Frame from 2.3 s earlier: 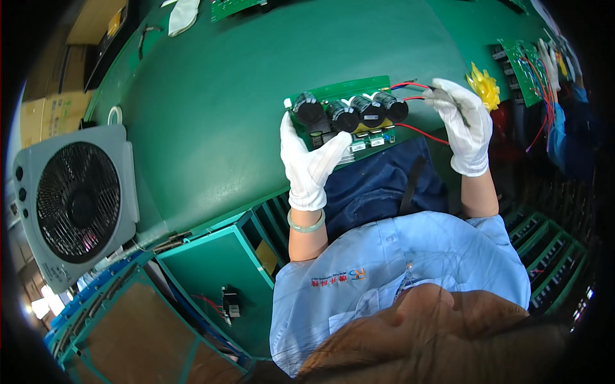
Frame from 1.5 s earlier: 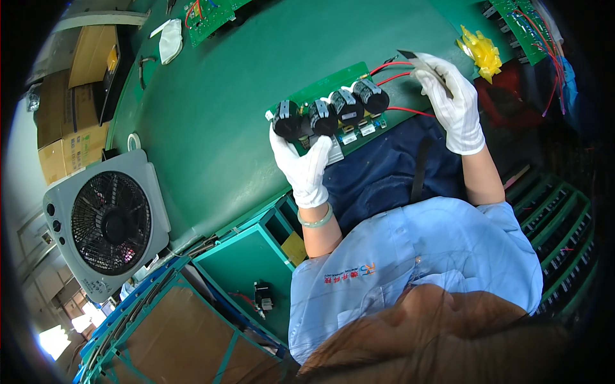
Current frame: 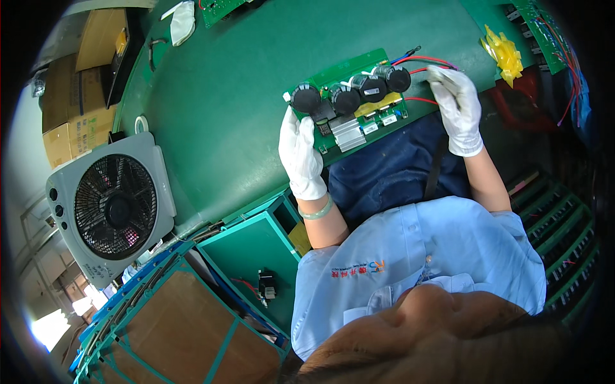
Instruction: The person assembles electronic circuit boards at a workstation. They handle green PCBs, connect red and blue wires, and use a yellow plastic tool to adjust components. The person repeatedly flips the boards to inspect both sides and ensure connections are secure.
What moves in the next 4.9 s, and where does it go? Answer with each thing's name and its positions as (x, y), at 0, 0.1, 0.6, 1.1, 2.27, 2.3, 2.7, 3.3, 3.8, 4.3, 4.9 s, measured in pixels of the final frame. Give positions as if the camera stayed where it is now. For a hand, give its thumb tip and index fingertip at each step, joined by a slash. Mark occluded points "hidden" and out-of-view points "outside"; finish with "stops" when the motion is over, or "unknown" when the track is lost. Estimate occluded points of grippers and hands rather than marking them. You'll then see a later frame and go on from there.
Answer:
small utility knife: (442, 81) (433, 88) (383, 112) (375, 111) (411, 90) (411, 90) (416, 90) (447, 77) (432, 119) (389, 138) (384, 152)
yellow tape strip: (377, 105) (378, 105) (366, 110) (362, 109) (369, 103) (369, 103) (372, 101) (376, 97) (373, 92) stops
left hand: (308, 117)/(299, 95) (309, 118)/(298, 96) (306, 118)/(292, 99) (306, 118)/(293, 97) (303, 116)/(287, 100) (303, 116)/(287, 101) (305, 115)/(286, 100) (307, 112)/(295, 94) (302, 108)/(302, 92) stops
right hand: (435, 86)/(435, 75) (433, 95)/(425, 77) (420, 120)/(393, 100) (405, 115)/(378, 101) (433, 98)/(418, 77) (433, 97)/(417, 77) (436, 96)/(422, 77) (463, 92)/(463, 71) (440, 134)/(444, 115) (403, 148)/(396, 133) (400, 158)/(391, 145)

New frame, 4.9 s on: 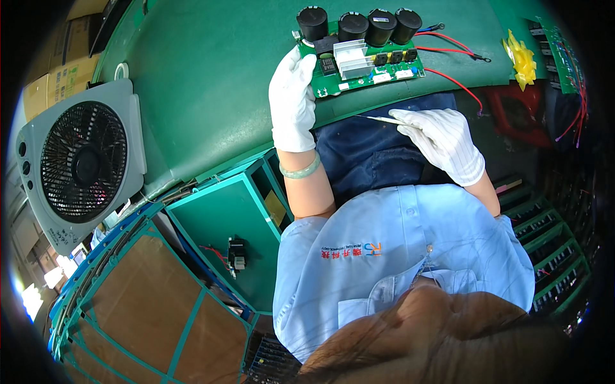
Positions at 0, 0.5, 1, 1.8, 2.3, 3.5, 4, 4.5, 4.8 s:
green circuit board with black capacitors: (363, 53) (362, 55) (359, 54) (363, 56) (369, 70) (180, 122) (166, 204) (175, 146) (174, 149)
small utility knife: (390, 120) (401, 107) (402, 119) (459, 88) (458, 91) (364, 105) (252, 72) (502, 91) (286, 44)
left hand: (310, 57)/(311, 40) (310, 59)/(308, 43) (319, 57)/(297, 45) (351, 80)/(310, 43) (378, 123)/(300, 43) (210, 159)/(207, 123) (184, 224)/(172, 188) (190, 187)/(189, 134) (195, 182)/(193, 142)
right hand: (406, 129)/(400, 114) (414, 123)/(412, 105) (414, 131)/(407, 106) (442, 81)/(441, 57) (431, 89)/(431, 54) (342, 108)/(320, 91) (250, 87)/(243, 61) (491, 85)/(478, 53) (276, 51)/(266, 42)

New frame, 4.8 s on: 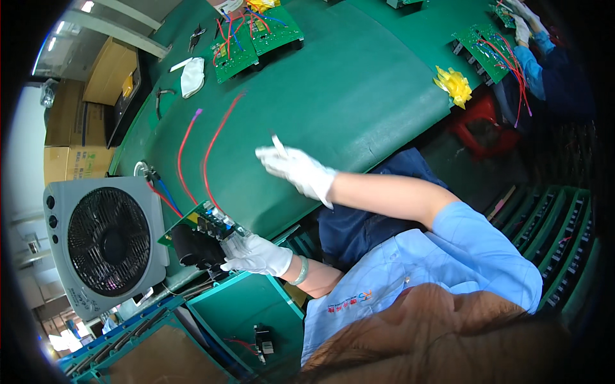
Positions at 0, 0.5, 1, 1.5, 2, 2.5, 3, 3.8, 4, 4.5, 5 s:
green circuit board with black capacitors: (202, 237) (297, 150) (336, 134) (335, 136) stops
small utility knife: (280, 147) (457, 119) (420, 152) (397, 139) (384, 130) (375, 139) stops
left hand: (223, 264)/(216, 233) (302, 177)/(266, 170) (327, 134)/(298, 136) (322, 136)/(298, 139) (317, 137)/(296, 139) (326, 141)/(300, 140) (329, 143)/(302, 140) stops
right hand: (274, 154)/(264, 147) (432, 118)/(426, 102) (408, 164)/(398, 137) (398, 143)/(388, 127) (389, 133)/(381, 121) (389, 142)/(377, 130) (391, 143)/(375, 131) (391, 141)/(376, 131) (393, 142)/(378, 131) (391, 139)/(377, 130) (390, 137)/(374, 130)

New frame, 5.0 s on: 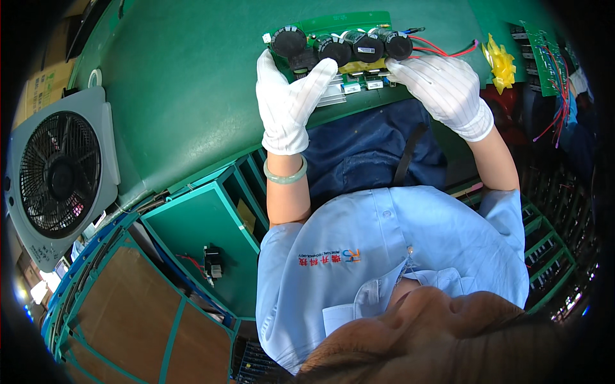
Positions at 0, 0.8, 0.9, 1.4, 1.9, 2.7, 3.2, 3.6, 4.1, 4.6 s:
small utility knife: (387, 75) (397, 76) (398, 76) (413, 73) (407, 73) (406, 72) (409, 76) (418, 76) (418, 83) (387, 88)
left hand: (331, 61)/(284, 46) (321, 59)/(279, 45) (320, 59)/(278, 45) (320, 60)/(276, 44) (325, 68)/(280, 43) (331, 71)/(284, 44) (315, 58)/(278, 44) (307, 55)/(275, 46) (310, 51)/(277, 47) (325, 60)/(285, 47)
right hand: (410, 80)/(394, 64) (421, 82)/(406, 64) (420, 83)/(406, 66) (425, 80)/(422, 67) (425, 77)/(419, 67) (423, 76)/(417, 68) (432, 79)/(426, 70) (426, 80)/(429, 70) (413, 92)/(412, 75) (384, 103)/(377, 89)

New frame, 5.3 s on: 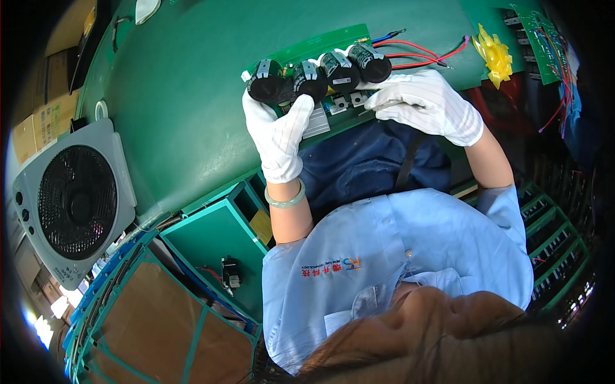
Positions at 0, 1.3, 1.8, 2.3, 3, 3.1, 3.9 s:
green circuit board with black capacitors: (317, 79) (318, 77) (321, 78) (325, 72) (324, 70) (322, 71) (378, 67)
small utility knife: (386, 106) (397, 61) (400, 67) (402, 137) (503, 60) (505, 58) (494, 89)
yellow tape strip: (345, 91) (349, 85) (351, 86) (363, 117) (499, 59) (499, 59) hidden
left hand: (310, 95)/(266, 74) (302, 87)/(264, 70) (312, 87)/(269, 68) (318, 84)/(273, 68) (314, 82)/(268, 69) (313, 82)/(267, 70) (357, 100)/(404, 26)
right hand: (386, 119)/(385, 109) (399, 69)/(398, 54) (386, 75)/(397, 61) (399, 132)/(427, 133) (511, 65)/(514, 56) (512, 65)/(507, 45) (491, 96)/(489, 74)

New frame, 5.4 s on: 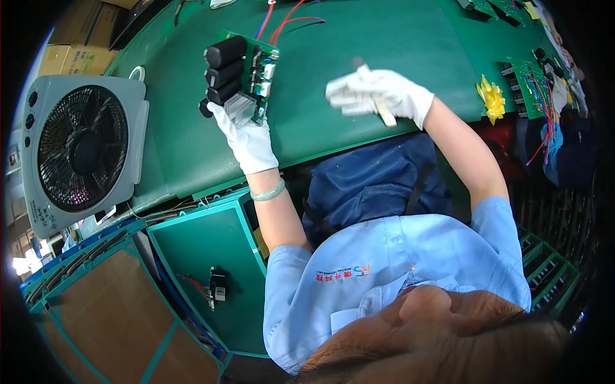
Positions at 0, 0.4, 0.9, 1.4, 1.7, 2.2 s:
green circuit board with black capacitors: (242, 80) (316, 81) (365, 98) stops
small utility knife: (379, 98) (422, 117) (441, 114) (416, 112) (426, 114) (381, 157)
left hand: (225, 107)/(217, 91) (285, 81)/(287, 81) (351, 100)/(314, 86) (360, 110)/(314, 85) (357, 106)/(315, 86) (347, 107)/(311, 85)
right hand: (354, 81)/(335, 88) (429, 111)/(405, 108) (431, 116)/(433, 92) (430, 118)/(423, 102) (435, 120)/(430, 107) (402, 155)/(394, 144)

